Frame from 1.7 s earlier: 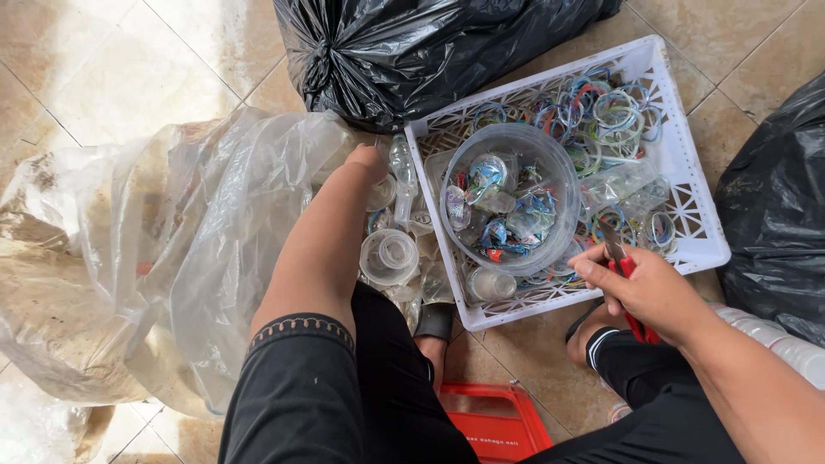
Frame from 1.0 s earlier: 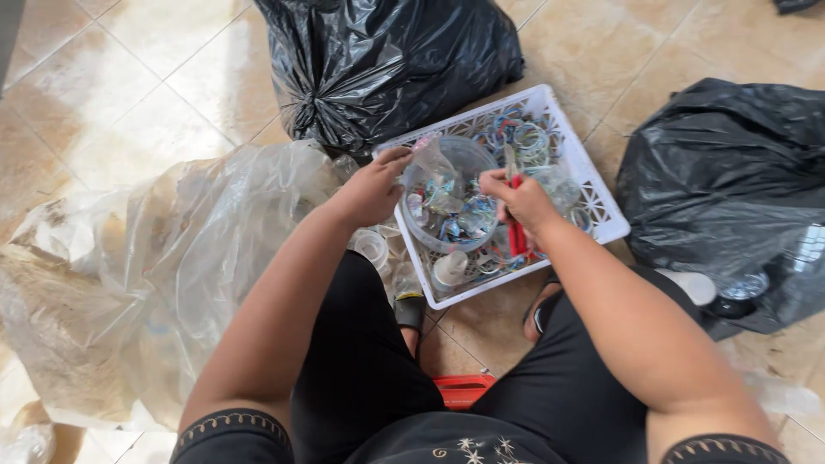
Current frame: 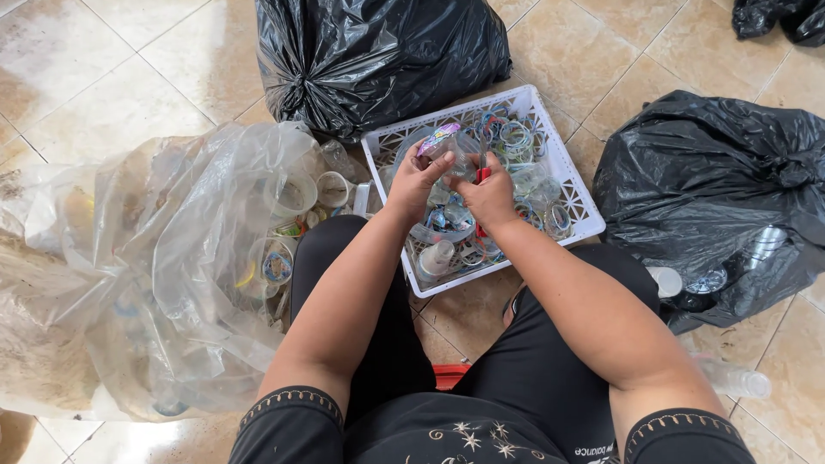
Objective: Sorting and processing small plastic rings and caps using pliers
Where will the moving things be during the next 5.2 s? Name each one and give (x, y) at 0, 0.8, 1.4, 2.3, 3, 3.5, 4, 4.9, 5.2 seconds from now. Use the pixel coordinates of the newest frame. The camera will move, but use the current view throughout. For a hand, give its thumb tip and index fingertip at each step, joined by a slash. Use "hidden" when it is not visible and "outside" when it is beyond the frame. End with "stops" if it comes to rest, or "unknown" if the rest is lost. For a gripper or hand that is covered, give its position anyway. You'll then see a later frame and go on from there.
red-handled cutter: (483, 187) (479, 207) (468, 198) (460, 189) (446, 178) (436, 179) (420, 178) (422, 182) (438, 179)
clear plastic cup with purple seal: (447, 150) (430, 162) (430, 170) (437, 176) (418, 168) (421, 161) (389, 163) (413, 171) (422, 168)
left hand: (452, 154)/(431, 136) (439, 187)/(419, 139) (446, 193)/(424, 141) (450, 194)/(440, 150) (430, 191)/(417, 142) (433, 183)/(419, 136) (403, 183)/(406, 149) (428, 191)/(417, 155) (438, 189)/(422, 151)
right hand: (446, 177)/(465, 164) (466, 180)/(462, 169) (464, 189)/(454, 178) (461, 192)/(452, 181) (455, 190)/(447, 169) (440, 187)/(432, 166) (428, 185)/(419, 170) (430, 192)/(419, 175) (446, 187)/(435, 174)

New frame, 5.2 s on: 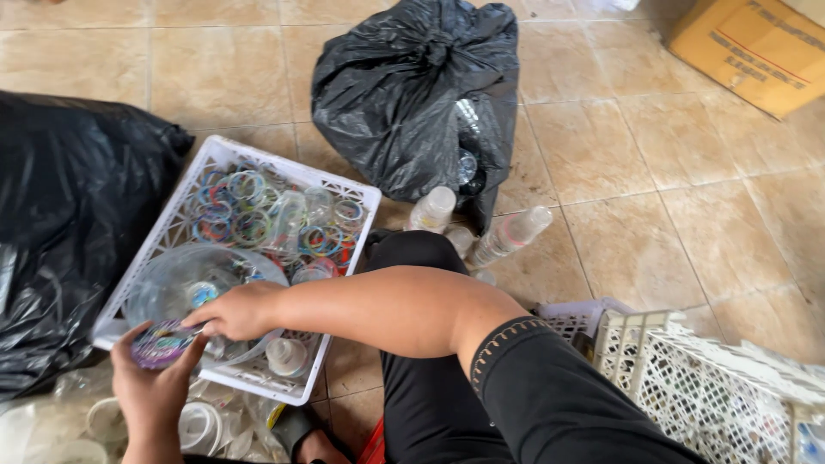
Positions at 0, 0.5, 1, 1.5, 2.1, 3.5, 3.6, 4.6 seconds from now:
red-handled cutter: (195, 330) (196, 328) (206, 326) (203, 326) (187, 328) (218, 290) (219, 286) (253, 304)
clear plastic cup with purple seal: (162, 345) (163, 342) (170, 340) (164, 339) (147, 342) (171, 332) (172, 331) (178, 328)
left hand: (200, 343)/(145, 331) (200, 342)/(150, 325) (213, 340)/(167, 315) (208, 342)/(148, 322) (175, 348)/(109, 332) (209, 336)/(163, 313) (209, 337)/(162, 310) (184, 323)/(148, 318)
right hand: (207, 330)/(189, 326) (207, 330)/(189, 324) (218, 319)/(193, 321) (225, 323)/(194, 322) (201, 326)/(179, 325) (229, 286)/(208, 285) (231, 281)/(212, 280) (229, 297)/(211, 295)

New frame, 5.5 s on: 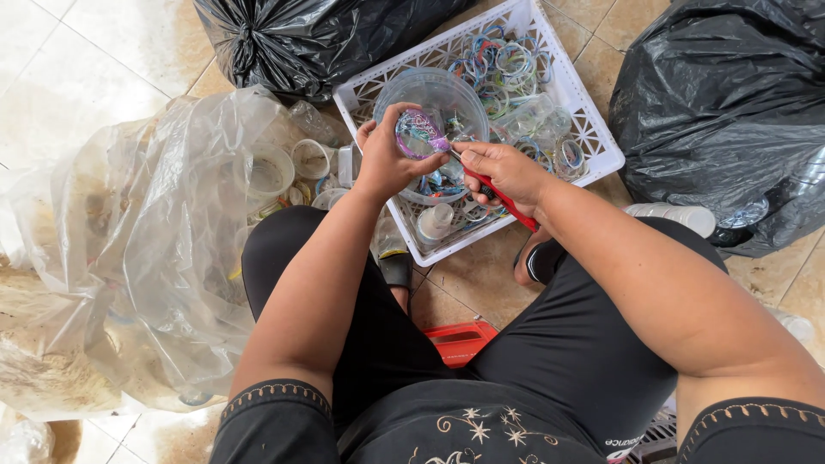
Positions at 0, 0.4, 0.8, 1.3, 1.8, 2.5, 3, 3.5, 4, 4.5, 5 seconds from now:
red-handled cutter: (492, 189) (525, 162) (463, 156) (465, 160) (448, 152) (426, 152) (427, 151) (431, 148) (427, 150) (431, 145) (455, 148)
clear plastic cup with purple seal: (418, 134) (410, 134) (420, 139) (420, 141) (418, 140) (395, 136) (391, 140) (403, 131) (400, 134) (393, 135) (420, 144)
left hand: (451, 161)/(417, 107) (439, 162)/(409, 110) (442, 175)/(418, 116) (442, 171)/(418, 116) (442, 168)/(417, 117) (415, 162)/(394, 117) (402, 161)/(391, 128) (408, 145)/(397, 115) (419, 155)/(395, 118) (406, 148)/(395, 122) (442, 177)/(429, 123)
right hand: (466, 153)/(453, 144) (504, 121)/(494, 103) (467, 169)/(455, 139) (464, 171)/(451, 149) (467, 166)/(447, 143) (436, 161)/(420, 141) (434, 158)/(418, 141) (442, 151)/(423, 135) (440, 158)/(420, 146) (444, 149)/(426, 136) (490, 113)/(477, 93)

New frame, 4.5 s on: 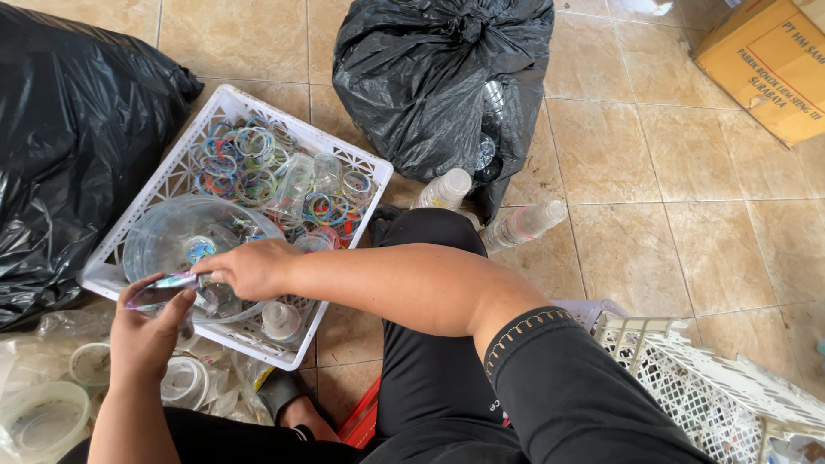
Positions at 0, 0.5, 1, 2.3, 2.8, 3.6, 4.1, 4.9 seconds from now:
red-handled cutter: (206, 277) (230, 264) (254, 251) hidden (288, 245) (284, 232) (242, 250) (247, 217)
clear plastic cup with purple seal: (162, 295) (192, 286) (186, 274) (217, 291) (204, 288) (200, 277) (201, 263) (222, 253)
left hand: (184, 298)/(159, 280) (235, 299)/(188, 261) (227, 282)/(172, 258) (221, 292)/(233, 271) (203, 289)/(207, 263) (175, 264)/(193, 257) (159, 242)/(195, 251) (242, 272)/(198, 239)
right hand: (219, 273)/(197, 272) (248, 209)/(225, 199) (245, 266)/(214, 250) (241, 228)/(217, 218) (239, 237)/(224, 233) (262, 232)/(262, 208) (217, 285)/(227, 252) (207, 241)/(229, 220)

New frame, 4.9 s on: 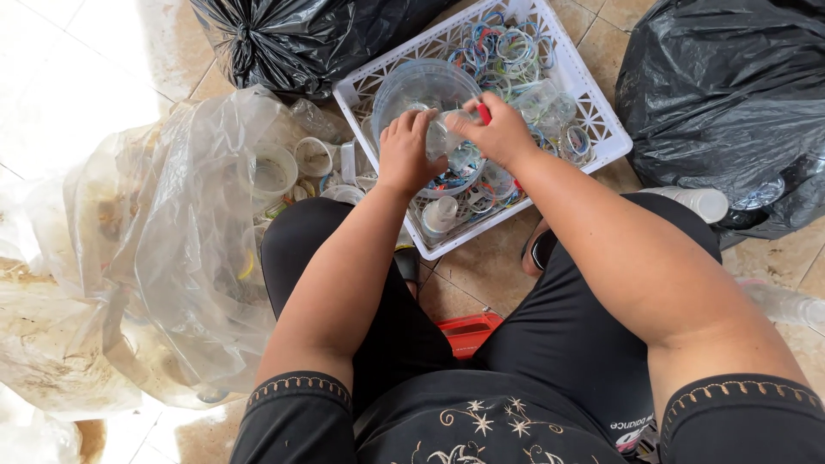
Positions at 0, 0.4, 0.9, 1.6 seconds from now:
red-handled cutter: (486, 117) (487, 119) (461, 100) (678, 70)
clear plastic cup with purple seal: (442, 135) (448, 141) (422, 130) (608, 40)
left hand: (440, 162)/(433, 111) (446, 169)/(439, 124) (421, 151)/(411, 120) (407, 134)/(396, 111)
right hand: (446, 117)/(467, 111) (458, 146)/(463, 116) (433, 122)/(446, 102) (636, 40)/(655, 26)

